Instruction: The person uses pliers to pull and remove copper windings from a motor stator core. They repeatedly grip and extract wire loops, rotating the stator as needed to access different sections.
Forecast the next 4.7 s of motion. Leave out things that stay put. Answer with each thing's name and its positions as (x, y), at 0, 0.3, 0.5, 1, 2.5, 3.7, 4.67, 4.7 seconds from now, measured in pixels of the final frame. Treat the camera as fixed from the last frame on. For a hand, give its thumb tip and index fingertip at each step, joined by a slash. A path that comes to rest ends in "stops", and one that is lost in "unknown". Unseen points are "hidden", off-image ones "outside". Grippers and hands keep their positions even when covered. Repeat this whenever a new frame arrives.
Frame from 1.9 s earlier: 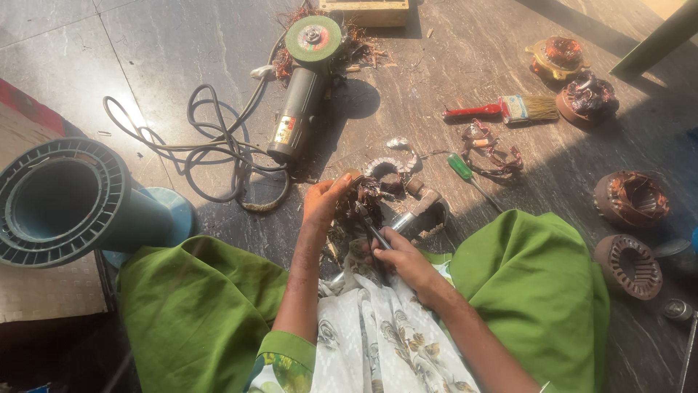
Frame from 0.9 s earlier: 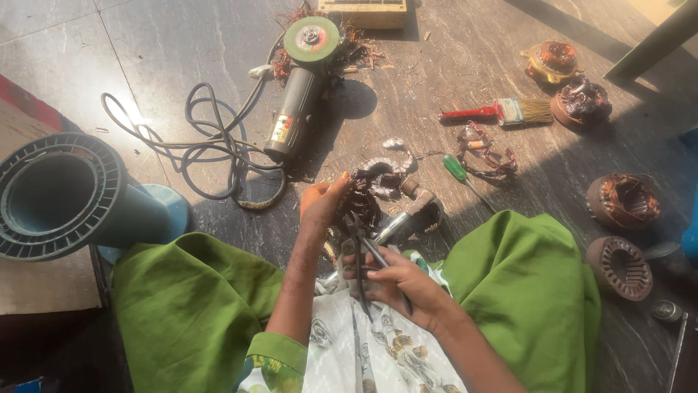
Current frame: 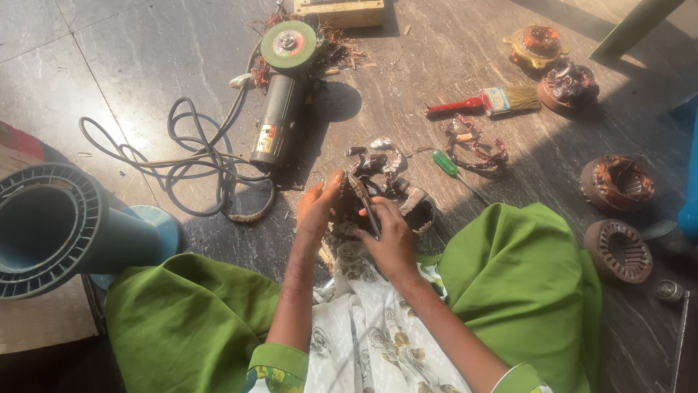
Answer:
metal pliers: (368, 205) (367, 206) (374, 191) (361, 251) (362, 247) (369, 271) (445, 307) (453, 313)
stator core with ragged dark copper windings: (349, 201) (350, 205) (356, 204) (355, 197) (346, 206) (340, 213) (314, 201) (314, 201)
left hand: (340, 171)/(343, 188) (343, 167)/(350, 185) (343, 171)/(344, 183) (341, 172)/(343, 184) (330, 173)/(339, 194) (316, 174)/(320, 196) (288, 159)/(295, 172) (286, 158)/(293, 170)
right hand: (357, 233)/(365, 213) (365, 229)/(370, 214) (376, 214)/(381, 201) (372, 261)/(353, 251) (380, 244)/(365, 248) (386, 283)/(376, 285) (469, 344)/(447, 343) (477, 344)/(454, 341)

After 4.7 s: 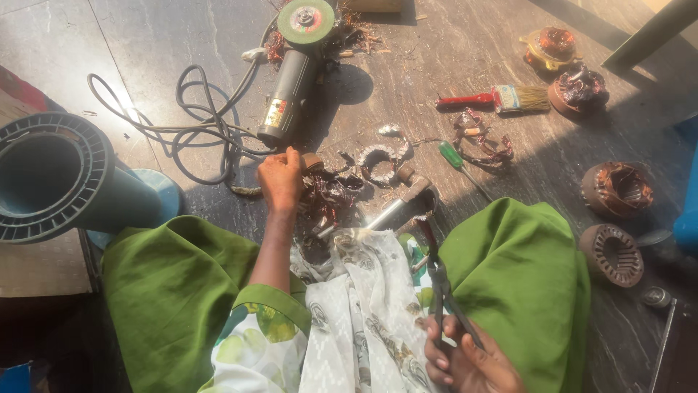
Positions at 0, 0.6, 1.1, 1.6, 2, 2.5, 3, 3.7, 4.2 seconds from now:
metal pliers: (445, 302) (449, 182) (402, 199) (351, 226) (352, 224) (361, 233) (407, 209) (361, 223) (358, 216)
stator core with ragged dark copper windings: (316, 182) (332, 183) (342, 180) (342, 179) (343, 179) (343, 177) (339, 176) (345, 177) (345, 178)
short copper wire bundle: (428, 236) (430, 108) stops
left hand: (293, 136)/(298, 150) (313, 138)/(314, 172) (324, 140)/(328, 173) (324, 144)/(334, 172) (327, 146)/(334, 174) (321, 148)/(322, 178) (313, 146)/(322, 168) (326, 149)/(332, 174) (326, 150)/(330, 177)
right hand: (466, 334)/(443, 330) (459, 183)/(450, 173) (421, 226)/(407, 201) (362, 246)/(352, 233) (357, 238)/(349, 232) (367, 241)/(360, 250) (422, 218)/(410, 231) (369, 225)/(362, 232) (368, 225)/(352, 224)

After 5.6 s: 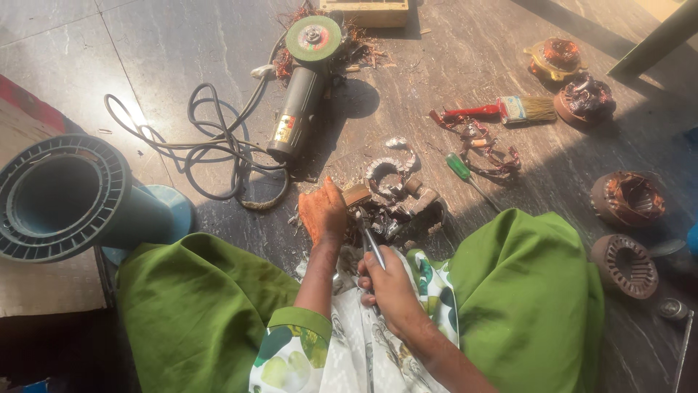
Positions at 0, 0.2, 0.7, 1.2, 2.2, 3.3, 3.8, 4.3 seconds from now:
metal pliers: (371, 245) (373, 249) (407, 240) (469, 163) (363, 239) (366, 229) (373, 239) (363, 291)
stator core with ragged dark copper windings: (356, 205) (355, 203) (326, 193) (333, 196) (342, 184) (353, 191) (362, 203) (331, 178)
dark bent copper wire bundle: hidden hidden (391, 187) (464, 114) (437, 102) stops
left hand: (329, 176)/(339, 194) (325, 164)/(333, 187) (298, 158)/(307, 173) (306, 153)/(326, 175) (333, 167)/(345, 175) (352, 167)/(339, 170) (357, 172)/(358, 187) (324, 148)/(335, 171)
right hand: (367, 254)/(366, 261) (368, 266)/(373, 263) (407, 265)/(404, 271) (465, 171)/(463, 162) (372, 255)/(364, 253) (368, 232)/(363, 237) (369, 251)/(369, 256) (365, 304)/(363, 308)

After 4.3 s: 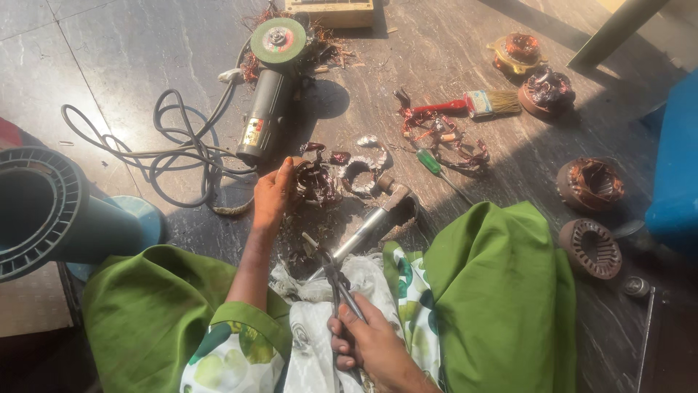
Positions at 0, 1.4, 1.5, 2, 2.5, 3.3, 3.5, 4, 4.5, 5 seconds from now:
metal pliers: (341, 290) (353, 203) (350, 211) (343, 216) (342, 233) (340, 225) (343, 233) (354, 256) (439, 136) (447, 152)
stator core with ragged dark copper windings: (304, 180) (325, 189) (326, 189) (325, 190) (326, 190) (326, 191) (328, 191) (311, 179) (317, 191) (330, 197)
curved copper wire strand: (314, 246) (402, 171) (402, 171) (402, 171) (402, 171) (402, 171) (402, 171) (402, 171) hidden hidden
long copper wire bundle: hidden hidden hidden hidden hidden hidden hidden (328, 200) (444, 72) hidden
left hand: (295, 150)/(309, 173) (317, 160)/(328, 172) (323, 165)/(323, 177) (322, 165)/(323, 180) (320, 165)/(325, 181) (319, 166)/(323, 179) (321, 167)/(321, 173) (297, 146)/(316, 167) (309, 162)/(324, 162) (331, 176)/(334, 184)
right hand: (343, 303)/(341, 307) (354, 216)/(345, 208) (347, 222)/(337, 213) (342, 231)/(330, 223) (339, 246)/(329, 236) (346, 244)/(338, 233) (348, 253)/(341, 239) (359, 295)/(360, 276) (421, 182)/(424, 161) (430, 147)/(431, 129)

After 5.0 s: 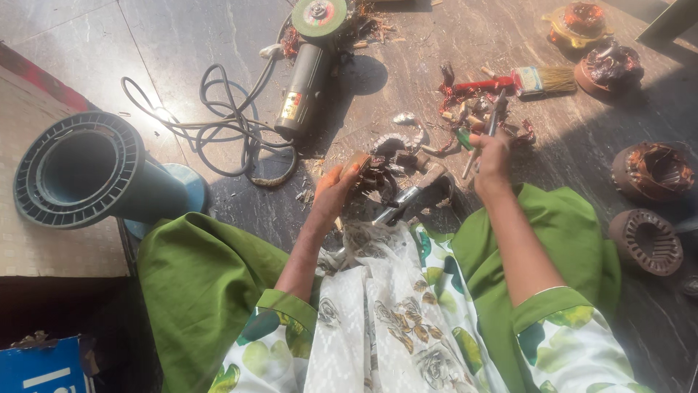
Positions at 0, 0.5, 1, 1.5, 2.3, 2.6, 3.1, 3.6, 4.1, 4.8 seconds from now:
metal pliers: (490, 131) (478, 128) (299, 355) (312, 280) (491, 135) (483, 135) (458, 147) (393, 208) (387, 207) (385, 210)
left hand: (364, 152)/(367, 161) (366, 151)/(364, 161) (365, 150)/(356, 160) (365, 153)/(366, 162) (501, 392)/(554, 361) (492, 381)/(541, 355) (381, 174)/(355, 139) (367, 149)/(357, 146) (368, 154)/(358, 157) (365, 153)/(370, 158)
right hand: (470, 126)/(473, 107) (461, 162)/(457, 138) (316, 335)/(320, 337) (336, 268)/(340, 269) (470, 141)/(476, 127) (462, 144)/(470, 128) (442, 157)/(445, 135) (392, 234)/(386, 220) (391, 222)/(386, 212) (380, 230)/(378, 217)

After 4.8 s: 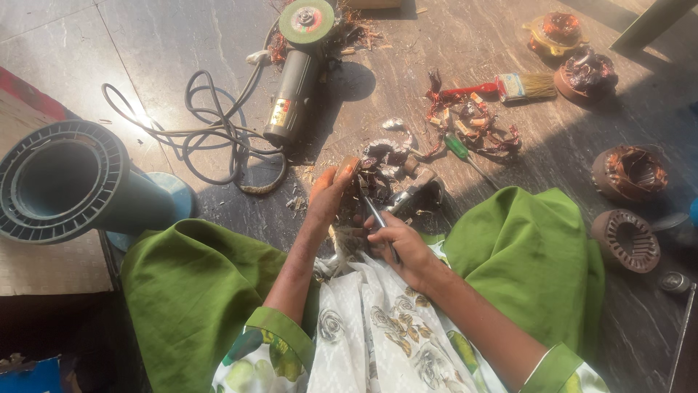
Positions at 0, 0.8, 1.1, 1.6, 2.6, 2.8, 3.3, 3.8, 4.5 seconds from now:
metal pliers: (374, 215) (373, 220) (374, 219) (374, 215) (366, 213) (365, 211) (366, 209) (374, 216) (431, 164)
stator core with ragged dark copper windings: (356, 182) (349, 188) (345, 193) (346, 192) (353, 186) (352, 186) (355, 189) (340, 196) (321, 178)
left hand: (353, 158)/(358, 163) (344, 155)/(343, 183) (340, 157)/(344, 171) (341, 157)/(341, 172) (348, 157)/(343, 176) (343, 157)/(348, 171) (357, 161)/(341, 182) (325, 157)/(337, 171) (302, 146)/(323, 152)
right hand: (370, 235)/(367, 222) (382, 238)/(369, 227) (387, 236)/(373, 214) (393, 238)/(382, 225) (373, 244)/(369, 228) (372, 240)/(367, 223) (366, 215)/(355, 222) (363, 237)/(365, 222) (414, 175)/(415, 167)

